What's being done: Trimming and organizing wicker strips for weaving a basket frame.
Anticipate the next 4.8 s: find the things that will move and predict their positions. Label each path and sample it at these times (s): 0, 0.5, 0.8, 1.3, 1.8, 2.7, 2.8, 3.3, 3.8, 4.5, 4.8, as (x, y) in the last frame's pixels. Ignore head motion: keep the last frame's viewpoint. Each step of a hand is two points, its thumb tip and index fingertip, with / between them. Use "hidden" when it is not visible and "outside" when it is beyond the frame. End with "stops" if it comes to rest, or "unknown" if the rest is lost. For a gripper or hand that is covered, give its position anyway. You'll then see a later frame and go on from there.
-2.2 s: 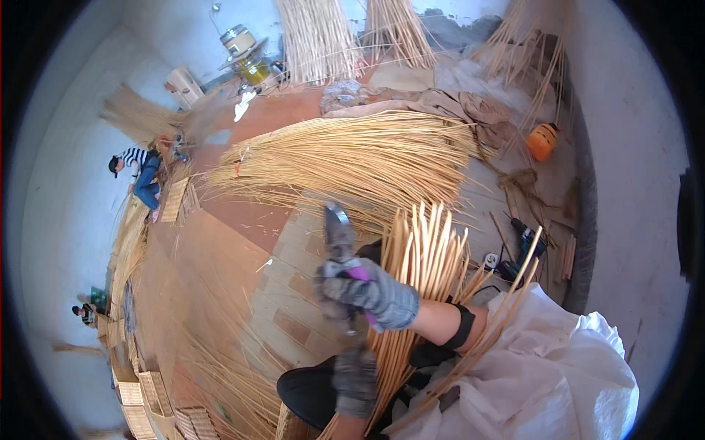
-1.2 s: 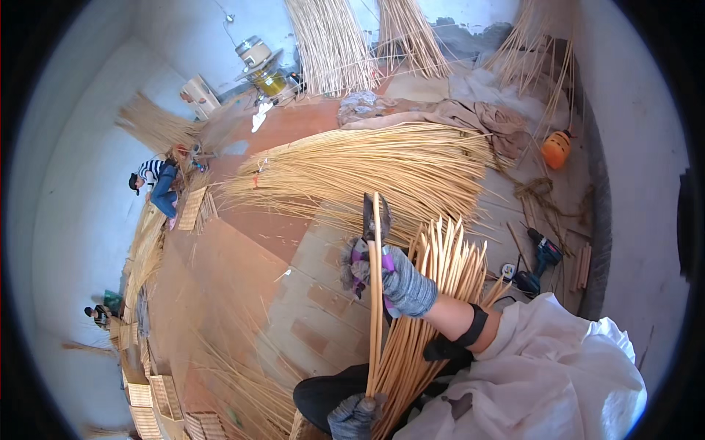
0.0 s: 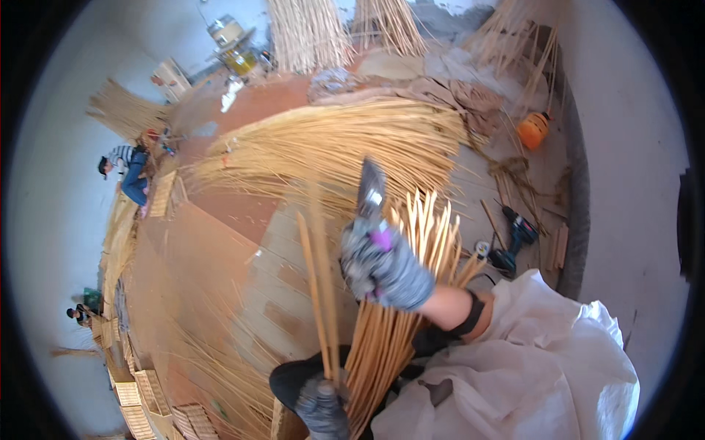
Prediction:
purple-handled pruning shears: (372, 214) (484, 257) (490, 258) hidden hidden (482, 253) stops
bundle of trimmed wicker strips: (388, 330) (400, 309) (411, 292) (376, 309) (331, 419) (290, 379) (304, 368) (289, 211) (314, 195) stops
left hand: (334, 380)/(337, 375) (395, 373)/(347, 347) (382, 368)/(347, 344) (373, 350)/(353, 335) (402, 409)/(383, 393) (191, 410)/(197, 400) (161, 392)/(169, 383) (261, 239)/(262, 235) (276, 370)/(267, 367) (282, 371)/(277, 367) (283, 378)/(275, 374)
right hand: (366, 243)/(360, 236) (488, 251)/(492, 244) (499, 263)/(511, 267) (472, 257)/(469, 206) (423, 295)/(383, 283) (432, 327)/(404, 300) (427, 331)/(406, 301) (407, 264)/(399, 240) (423, 277)/(425, 258) (481, 306)/(486, 301) (456, 301)/(458, 296)

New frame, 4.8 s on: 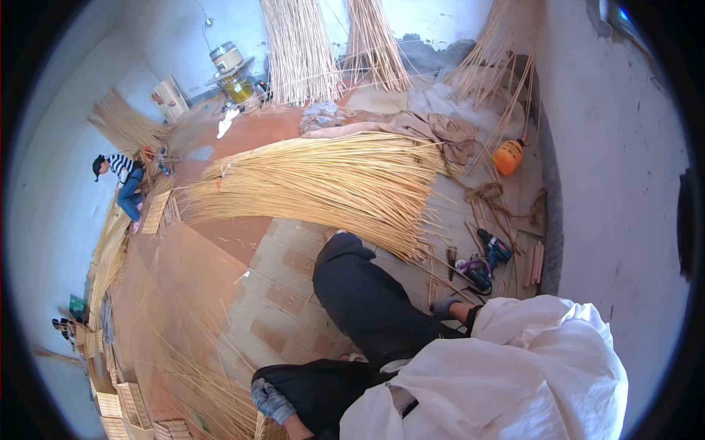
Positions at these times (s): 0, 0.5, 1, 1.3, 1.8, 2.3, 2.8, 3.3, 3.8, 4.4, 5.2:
unfinished wicker basket frame: (264, 427) (264, 427) (264, 427) (264, 427) (264, 427) (269, 431) outside (188, 397) (269, 325) (252, 339) (265, 333)
left hand: (268, 384)/(260, 380) (281, 367)/(256, 361) (277, 364)/(248, 360) (292, 349)/(269, 345) (283, 356)/(263, 352) (260, 430)/(276, 432) outside (238, 392)/(239, 388) (235, 416)/(234, 409) (218, 380)/(228, 380) (245, 382)/(253, 383)
right hand: (434, 318)/(436, 313) (442, 313)/(444, 308) (396, 260)/(395, 256) (313, 271)/(312, 270) (290, 306)/(293, 304) (301, 272)/(305, 271) (290, 292)/(293, 293) (243, 316)/(235, 292) (337, 215)/(341, 191) (323, 215)/(320, 194) (284, 223)/(279, 205)

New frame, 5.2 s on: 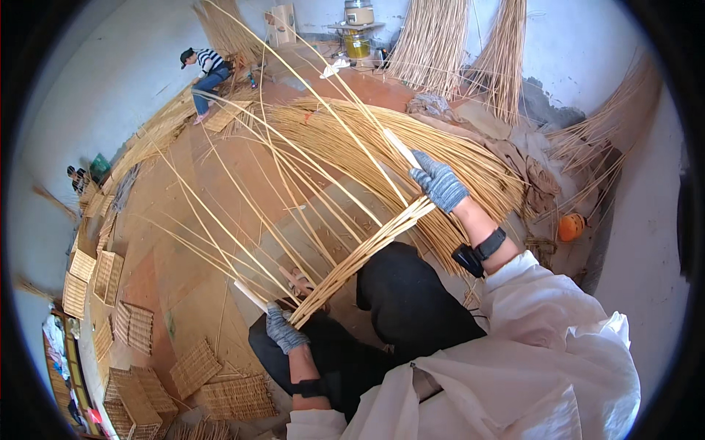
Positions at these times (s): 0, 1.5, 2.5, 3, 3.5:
unfinished wicker basket frame: (358, 258) (360, 288) stops
left hand: (270, 304)/(277, 309) (281, 313)/(283, 313) stops
right hand: (414, 171)/(413, 153) (441, 223)/(439, 213) stops

